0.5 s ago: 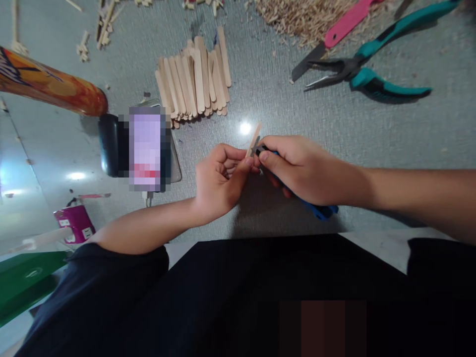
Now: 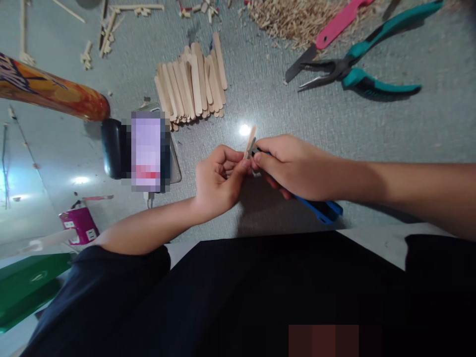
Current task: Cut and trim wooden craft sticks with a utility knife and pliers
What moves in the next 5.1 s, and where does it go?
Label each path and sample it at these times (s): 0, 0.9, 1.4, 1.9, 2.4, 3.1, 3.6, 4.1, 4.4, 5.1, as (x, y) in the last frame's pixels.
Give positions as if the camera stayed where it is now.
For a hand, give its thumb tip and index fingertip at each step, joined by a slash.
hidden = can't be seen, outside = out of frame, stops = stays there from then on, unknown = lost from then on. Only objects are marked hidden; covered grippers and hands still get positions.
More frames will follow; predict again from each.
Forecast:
wooden craft stick: (249, 145) (248, 139) (248, 137) (247, 140) (248, 142) (246, 141) (245, 136) (245, 135) (247, 140) (248, 135)
blue utility knife: (297, 195) (285, 179) (283, 179) (285, 182) (289, 185) (288, 188) (283, 178) stops
left hand: (259, 156)/(242, 165) (256, 151)/(240, 160) (254, 149)/(240, 159) (253, 150)/(240, 160) (253, 153)/(241, 163) (255, 151)/(239, 162) stops

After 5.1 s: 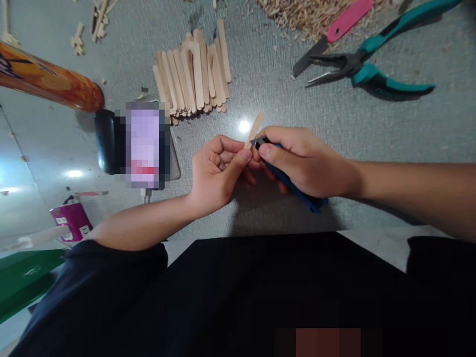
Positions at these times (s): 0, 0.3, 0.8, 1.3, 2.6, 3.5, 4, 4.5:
left hand: (260, 145)/(244, 155) (263, 148)/(246, 156) (263, 147)/(247, 155) (265, 151)/(248, 158) (256, 158)/(254, 143) (258, 148)/(251, 155) (256, 150)/(251, 157) (257, 154)/(245, 164)

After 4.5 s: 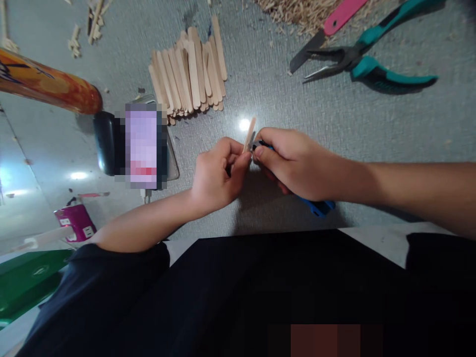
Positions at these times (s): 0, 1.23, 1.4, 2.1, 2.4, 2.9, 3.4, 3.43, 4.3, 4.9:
wooden craft stick: (249, 137) (246, 134) (247, 133) (246, 133) (244, 131) (245, 133) (257, 140) (257, 140) (245, 127) (246, 128)
blue utility knife: (290, 185) (291, 178) (292, 177) (290, 175) (288, 177) (286, 172) (284, 167) (284, 167) (286, 164) (282, 178)
left hand: (255, 152)/(243, 163) (250, 155)/(243, 168) (253, 154)/(242, 167) (256, 152)/(240, 163) (256, 151)/(241, 161) (257, 151)/(241, 164) (255, 157)/(244, 168) (254, 156)/(244, 167) (252, 143)/(238, 155) (252, 145)/(241, 156)
right hand: (250, 152)/(269, 159) (243, 151)/(259, 164) (242, 151)/(260, 164) (241, 147)/(262, 162) (239, 148)/(258, 165) (242, 134)/(262, 151) (236, 156)/(258, 154) (237, 155)/(258, 154) (237, 143)/(260, 146) (249, 152)/(254, 163)

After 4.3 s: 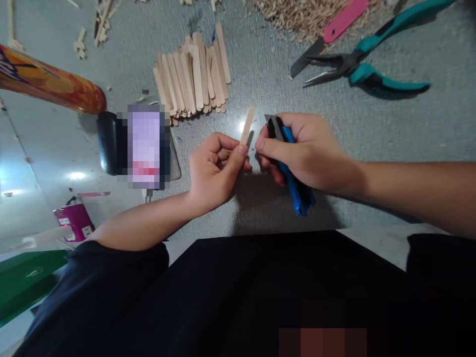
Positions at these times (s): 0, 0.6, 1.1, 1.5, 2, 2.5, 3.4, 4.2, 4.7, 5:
wooden craft stick: (247, 129) (248, 129) (251, 137) (252, 141) (248, 133) (249, 131) (253, 141) (255, 132) stops
blue utility knife: (287, 165) (283, 179) (286, 183) (293, 196) (292, 182) (288, 178) (297, 190) (295, 178) (285, 177) (286, 178)
left hand: (254, 144)/(240, 155) (254, 146)/(242, 157) (261, 158)/(245, 163) (263, 163)/(245, 168) (262, 155)/(242, 164) (256, 150)/(241, 162) (266, 164)/(246, 168) (262, 153)/(246, 162) (258, 146)/(246, 159) (262, 155)/(245, 163)
right hand: (240, 143)/(262, 147) (250, 153)/(256, 163) (252, 155)/(268, 168) (243, 156)/(268, 171) (239, 156)/(262, 169) (242, 153)/(261, 167) (246, 160)/(266, 171) (246, 159)/(261, 171) (252, 154)/(259, 169) (253, 160)/(268, 171)

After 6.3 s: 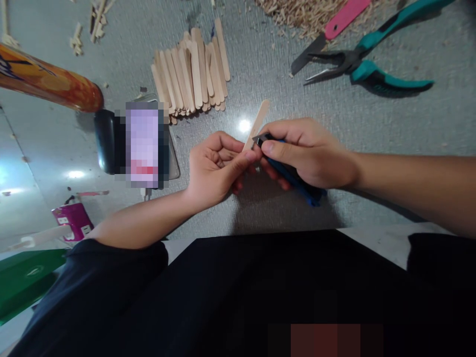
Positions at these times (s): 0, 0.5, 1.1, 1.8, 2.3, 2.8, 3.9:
left hand: (262, 152)/(240, 155) (262, 149)/(244, 157) (253, 149)/(245, 149) (254, 146)/(244, 146) (254, 151)/(252, 150) (254, 154)/(249, 152) (256, 148)/(243, 156)
right hand: (246, 147)/(263, 162) (245, 149)/(263, 161) (257, 144)/(250, 147) (254, 149)/(253, 156) (253, 151)/(253, 157) (250, 151)/(268, 160) (240, 151)/(262, 164)

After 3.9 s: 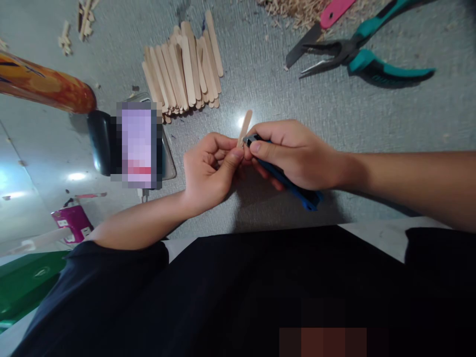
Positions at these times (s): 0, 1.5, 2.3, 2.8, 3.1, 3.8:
right hand: (235, 149)/(258, 162) (237, 146)/(255, 159) (246, 145)/(257, 159) (248, 146)/(256, 161) (247, 145)/(258, 160) (244, 148)/(256, 160)

